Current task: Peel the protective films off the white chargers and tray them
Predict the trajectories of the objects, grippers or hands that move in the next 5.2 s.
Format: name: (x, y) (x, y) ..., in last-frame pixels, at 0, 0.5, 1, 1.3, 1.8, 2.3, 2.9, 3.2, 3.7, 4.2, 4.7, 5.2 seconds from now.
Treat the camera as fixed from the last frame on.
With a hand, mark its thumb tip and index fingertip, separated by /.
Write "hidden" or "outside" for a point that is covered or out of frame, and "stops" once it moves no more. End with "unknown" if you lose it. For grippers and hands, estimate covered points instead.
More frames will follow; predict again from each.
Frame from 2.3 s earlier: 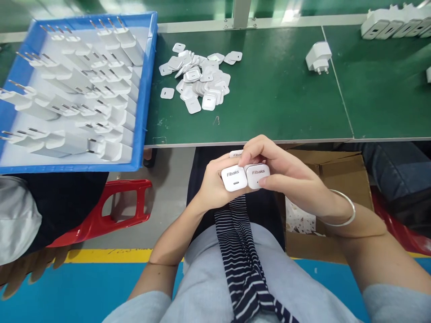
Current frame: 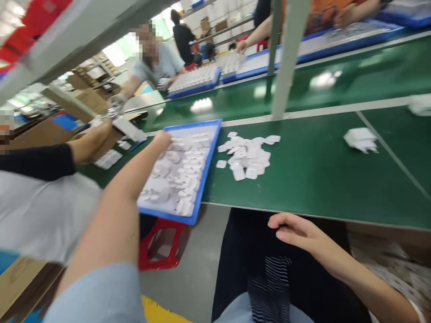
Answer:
pair of white chargers: (420, 105) (420, 105) (430, 99) (399, 158) (326, 224) (292, 230) (300, 250) (293, 241) (300, 250) (300, 247) (302, 250) (301, 251)
white charger faceplate: hidden hidden hidden hidden hidden hidden (339, 221) (331, 258) (323, 264) stops
white charger faceplate: hidden hidden hidden hidden (315, 198) (280, 208) (296, 225) (286, 218) (294, 223) (292, 220) (294, 224) (293, 225)
right hand: (274, 232)/(270, 230) (398, 109)/(412, 100) (411, 110)/outside (390, 171)/(421, 160) (364, 264)/(344, 225) (340, 249)/(326, 239) (339, 220)/(340, 225) (339, 255)/(341, 257) (322, 255)/(328, 259) (323, 253)/(328, 257) (324, 253)/(329, 259) (320, 253)/(328, 260)

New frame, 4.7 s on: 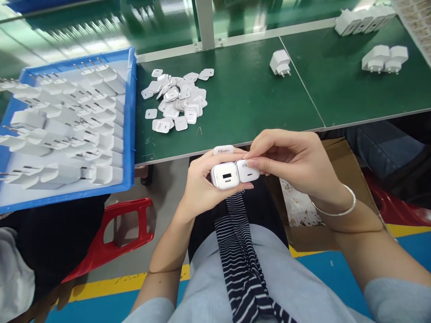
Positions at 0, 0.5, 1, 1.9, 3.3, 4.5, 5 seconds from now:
white charger faceplate: (224, 150) (224, 152) (224, 150) (221, 151) (226, 178) (227, 177) (230, 177)
left hand: (258, 193)/(253, 159) (257, 193)/(253, 160) (259, 192)/(254, 159) (257, 203)/(250, 161) (247, 185)/(247, 165) (249, 185)/(246, 167) (247, 182)/(246, 168)
right hand: (247, 163)/(251, 166) (244, 164)/(250, 168) (243, 171)/(256, 154) (254, 184)/(256, 163) (227, 178)/(238, 177) (226, 176)/(241, 175) (225, 177)/(243, 176)

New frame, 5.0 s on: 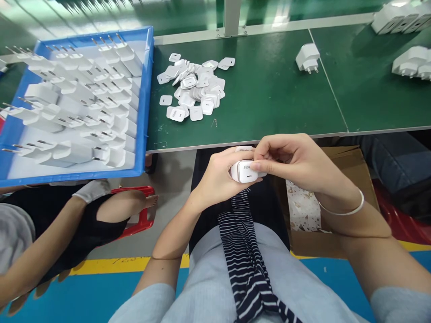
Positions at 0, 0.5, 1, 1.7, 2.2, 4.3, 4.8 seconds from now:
pair of white chargers: (246, 170) (245, 172) (243, 173) (241, 173) (234, 172) hidden hidden
pair of white chargers: (414, 61) (414, 61) (414, 61) (414, 61) (414, 61) (414, 61) (377, 65)
white charger faceplate: hidden hidden (255, 170) (248, 169) (244, 168) hidden hidden
white charger faceplate: (248, 171) (245, 174) (233, 175) (236, 176) (227, 174) hidden hidden
white charger faceplate: (244, 149) (242, 151) (234, 151) (235, 150) (226, 154) (350, 54) (230, 157)
left hand: (261, 179)/(262, 165) (262, 178)/(263, 162) (261, 187)/(263, 161) (255, 175)/(256, 158) (253, 181)/(245, 159) (367, 67)/(343, 79) (238, 166)/(240, 171)
right hand: (244, 170)/(261, 172) (239, 170)/(268, 169) (255, 157)/(277, 169) (229, 170)/(271, 163) (231, 179)/(252, 167) outside (381, 52)/(398, 47)

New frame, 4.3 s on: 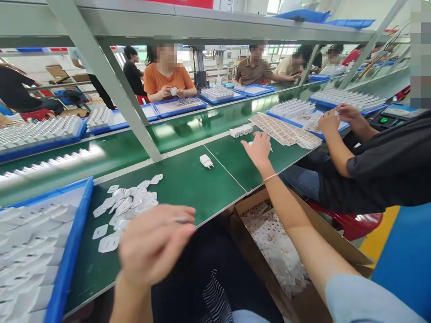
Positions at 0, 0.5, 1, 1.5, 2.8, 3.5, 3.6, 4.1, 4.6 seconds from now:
pair of white chargers: (255, 144) (246, 157) (180, 251) (170, 309) (179, 297) (181, 296) (181, 296) (156, 290) (156, 298)
white charger faceplate: (181, 220) (175, 271) (157, 252) (151, 287) (177, 301) (181, 297) (184, 295) (159, 285) (158, 292)
white charger faceplate: hidden hidden hidden hidden hidden hidden hidden (134, 242) (150, 224)
left hand: (187, 224)/(187, 225) (183, 278)/(190, 280) (195, 266)/(178, 236) outside/(176, 296) (185, 310)/(184, 284) (187, 307)/(186, 284) (189, 309)/(187, 282) (170, 298)/(161, 277) (166, 303)/(159, 283)
right hand: (241, 136)/(243, 132) (240, 155)/(247, 150) (173, 277)/(188, 242) (183, 269)/(174, 268) (179, 289)/(178, 299) (181, 288)/(183, 278) (183, 286)/(185, 268) (152, 253)/(155, 242) (158, 226)/(162, 222)

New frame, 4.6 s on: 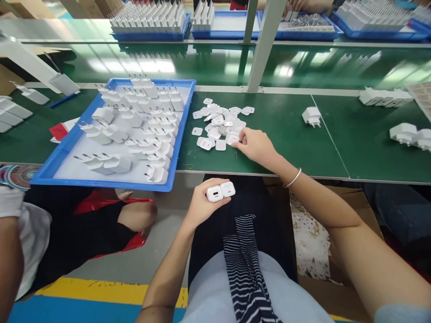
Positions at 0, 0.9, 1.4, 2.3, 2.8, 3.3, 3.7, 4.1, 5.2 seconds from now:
pair of white chargers: (221, 191) (256, 185) (254, 181) (254, 184) (250, 183) (248, 185) (252, 191) (254, 191) hidden
white charger faceplate: (228, 188) (265, 182) (261, 175) (260, 177) (257, 179) (255, 180) (259, 186) (260, 184) hidden
white charger faceplate: (232, 138) (272, 171) (288, 175) (255, 193) (245, 189) (244, 190) (249, 198) (251, 199) hidden
left hand: (232, 199)/(230, 184) (270, 196)/(270, 179) (263, 183)/(261, 165) (260, 186)/(263, 168) (261, 188)/(257, 169) (259, 188)/(256, 170) (256, 190)/(260, 173) (255, 196)/(265, 179) unknown
right hand: (234, 145)/(240, 143) (271, 171)/(268, 166) (290, 173)/(298, 182) (258, 191)/(263, 201) (256, 190)/(258, 209) (240, 204)/(255, 211) (242, 200)/(252, 208) (241, 202)/(244, 207) (273, 133)/(268, 144)

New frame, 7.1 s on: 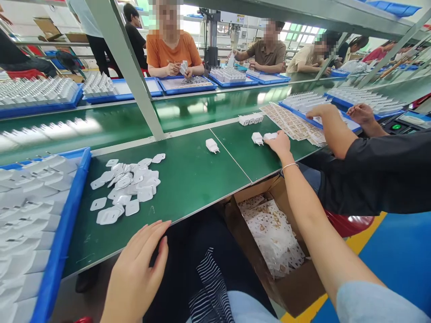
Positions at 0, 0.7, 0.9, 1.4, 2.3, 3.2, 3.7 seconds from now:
pair of white chargers: (271, 137) (190, 234) (144, 258) (127, 297) (123, 293) (150, 279) (171, 311)
white charger faceplate: (159, 158) (159, 158) (159, 158) (161, 165) (158, 165) (170, 244) (180, 279)
left hand: (166, 244)/(170, 227) (217, 235)/(205, 207) (174, 251)/(160, 223) (150, 286)/(145, 262) (148, 283)/(140, 261) (186, 273)/(174, 248) (180, 311)/(192, 285)
right hand: (267, 141)/(278, 131) (197, 249)/(216, 222) (178, 240)/(170, 217) (161, 171)/(160, 167) (154, 169)/(156, 162) (182, 241)/(183, 241) (194, 285)/(188, 268)

